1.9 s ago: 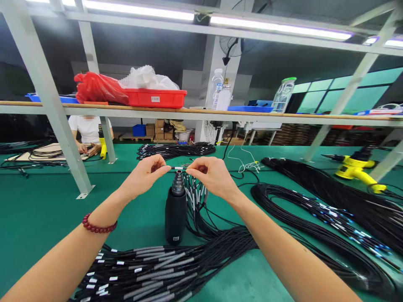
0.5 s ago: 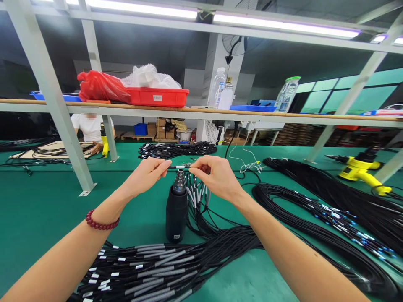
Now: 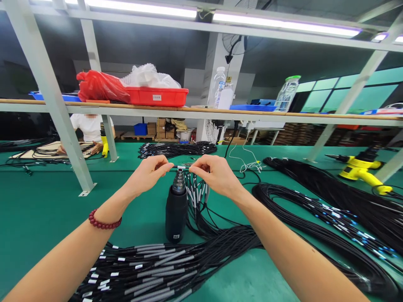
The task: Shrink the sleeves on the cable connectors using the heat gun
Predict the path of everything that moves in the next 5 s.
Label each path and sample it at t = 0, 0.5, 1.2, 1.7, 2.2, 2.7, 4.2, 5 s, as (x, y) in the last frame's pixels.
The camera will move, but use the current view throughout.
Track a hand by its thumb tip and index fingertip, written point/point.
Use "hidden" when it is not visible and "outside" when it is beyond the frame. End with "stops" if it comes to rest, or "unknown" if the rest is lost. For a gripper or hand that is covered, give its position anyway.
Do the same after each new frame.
black cable with white and grey sleeves: (181, 166) (181, 167) (207, 183) (207, 183) (207, 183) hidden hidden hidden
black cable with white and grey sleeves: hidden hidden (149, 246) (149, 236) (162, 212) (184, 171) (181, 168) (181, 168)
left hand: (174, 164)/(166, 173) (170, 159)/(164, 176) (140, 238)/(142, 235) (135, 236)/(134, 235) unknown
right hand: (191, 166)/(191, 172) (192, 166)/(192, 179) (219, 203)/(222, 207) (219, 204)/(220, 208) (223, 177)/(219, 179) (194, 172)/(198, 179) (188, 167)/(193, 173) (189, 169)/(189, 176)

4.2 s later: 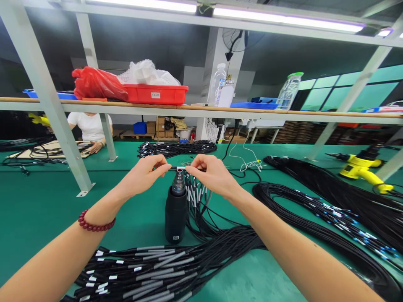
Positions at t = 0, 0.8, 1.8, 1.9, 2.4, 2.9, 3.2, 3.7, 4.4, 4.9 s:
black cable with white and grey sleeves: (180, 169) (180, 169) (180, 168) (181, 168) (179, 168) (178, 167) (178, 167) (178, 169) (181, 182) (189, 253)
left hand: (171, 165)/(165, 174) (173, 165)/(163, 173) (174, 166)/(163, 173) (174, 166)/(165, 171) (171, 160)/(162, 177) (169, 160)/(162, 174) (169, 160)/(161, 175) (168, 159)/(155, 179) (169, 173)/(160, 193) (178, 246)/(171, 260)
right hand: (187, 167)/(193, 174) (189, 170)/(189, 177) (189, 169)/(189, 174) (190, 169)/(189, 175) (189, 168)/(189, 176) (189, 169)/(189, 177) (189, 169)/(191, 181) (188, 165)/(193, 180) (193, 182)/(199, 197) (205, 253)/(204, 273)

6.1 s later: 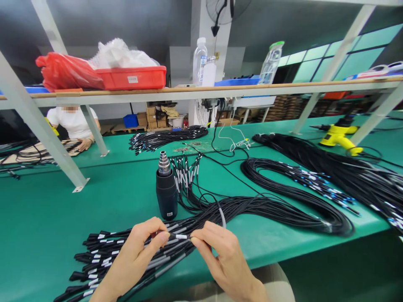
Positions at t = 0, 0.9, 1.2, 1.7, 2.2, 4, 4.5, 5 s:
black cable with white and grey sleeves: (181, 237) (182, 236) (181, 235) (180, 234) (197, 240) (198, 170) stops
left hand: (169, 229)/(163, 246) (171, 223)/(166, 246) (172, 223)/(166, 242) (171, 220)/(162, 240) (155, 227)/(155, 250) (156, 235)/(157, 229) unknown
right hand: (195, 236)/(191, 245) (195, 229)/(193, 238) (194, 231)/(191, 236) (192, 231)/(190, 237) (212, 223)/(206, 224) (205, 184)/(202, 186) stops

